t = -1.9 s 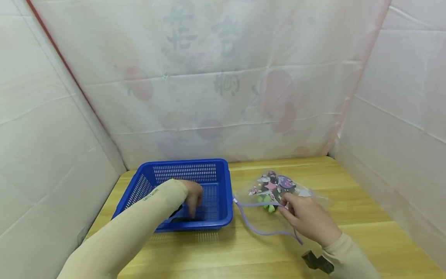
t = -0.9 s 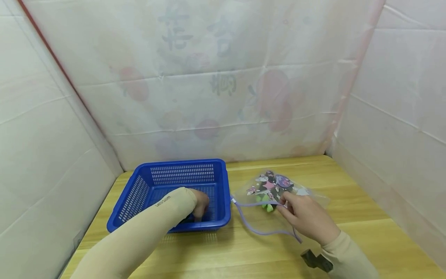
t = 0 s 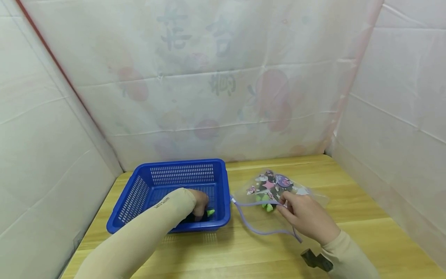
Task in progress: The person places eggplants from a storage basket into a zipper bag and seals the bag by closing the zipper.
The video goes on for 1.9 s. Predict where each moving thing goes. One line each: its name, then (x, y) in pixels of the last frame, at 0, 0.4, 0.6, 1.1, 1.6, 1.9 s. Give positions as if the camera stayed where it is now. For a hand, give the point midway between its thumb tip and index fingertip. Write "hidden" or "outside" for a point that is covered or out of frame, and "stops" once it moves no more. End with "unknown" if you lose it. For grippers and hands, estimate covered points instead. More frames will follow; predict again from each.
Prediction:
left hand: (207, 219) (212, 218) (214, 218) (216, 213) (214, 208) (211, 207)

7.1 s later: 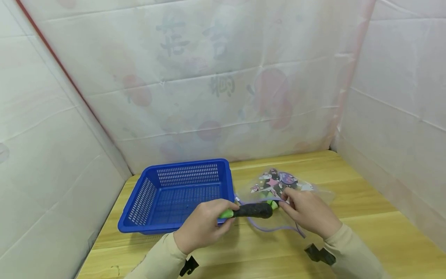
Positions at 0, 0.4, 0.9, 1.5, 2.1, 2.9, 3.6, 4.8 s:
dark eggplant with green stem: (249, 210) (258, 216) (266, 217) (271, 216) (268, 217) (267, 221) (276, 215) (283, 207)
left hand: (243, 215) (253, 221) (264, 222) (272, 225) (273, 231) (256, 242) (271, 229) (282, 217)

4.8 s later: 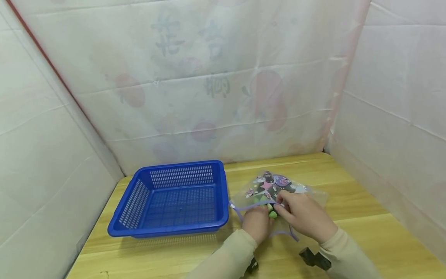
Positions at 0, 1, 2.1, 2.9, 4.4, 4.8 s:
dark eggplant with green stem: (277, 210) (279, 208) (287, 206) (274, 204) hidden hidden
left hand: (276, 220) (263, 210) (253, 205) (246, 205) (258, 208) (258, 209)
right hand: (283, 208) (291, 202) (306, 193) (297, 189) (259, 208) (261, 209)

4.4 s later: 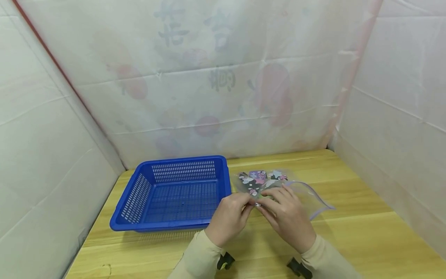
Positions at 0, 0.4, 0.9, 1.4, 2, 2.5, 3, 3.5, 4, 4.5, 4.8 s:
clear zipper bag with cartoon print: (274, 191) (274, 190) (275, 190) (276, 189) (274, 188) (272, 187) (270, 185) (269, 185) stops
left hand: (262, 206) (262, 207) (261, 206) (260, 204) (255, 201) (251, 198) (248, 197) (246, 195) (244, 194) stops
right hand: (264, 206) (265, 207) (266, 206) (268, 205) (272, 202) (276, 200) (279, 198) (285, 195) (291, 191) (299, 188) (307, 186)

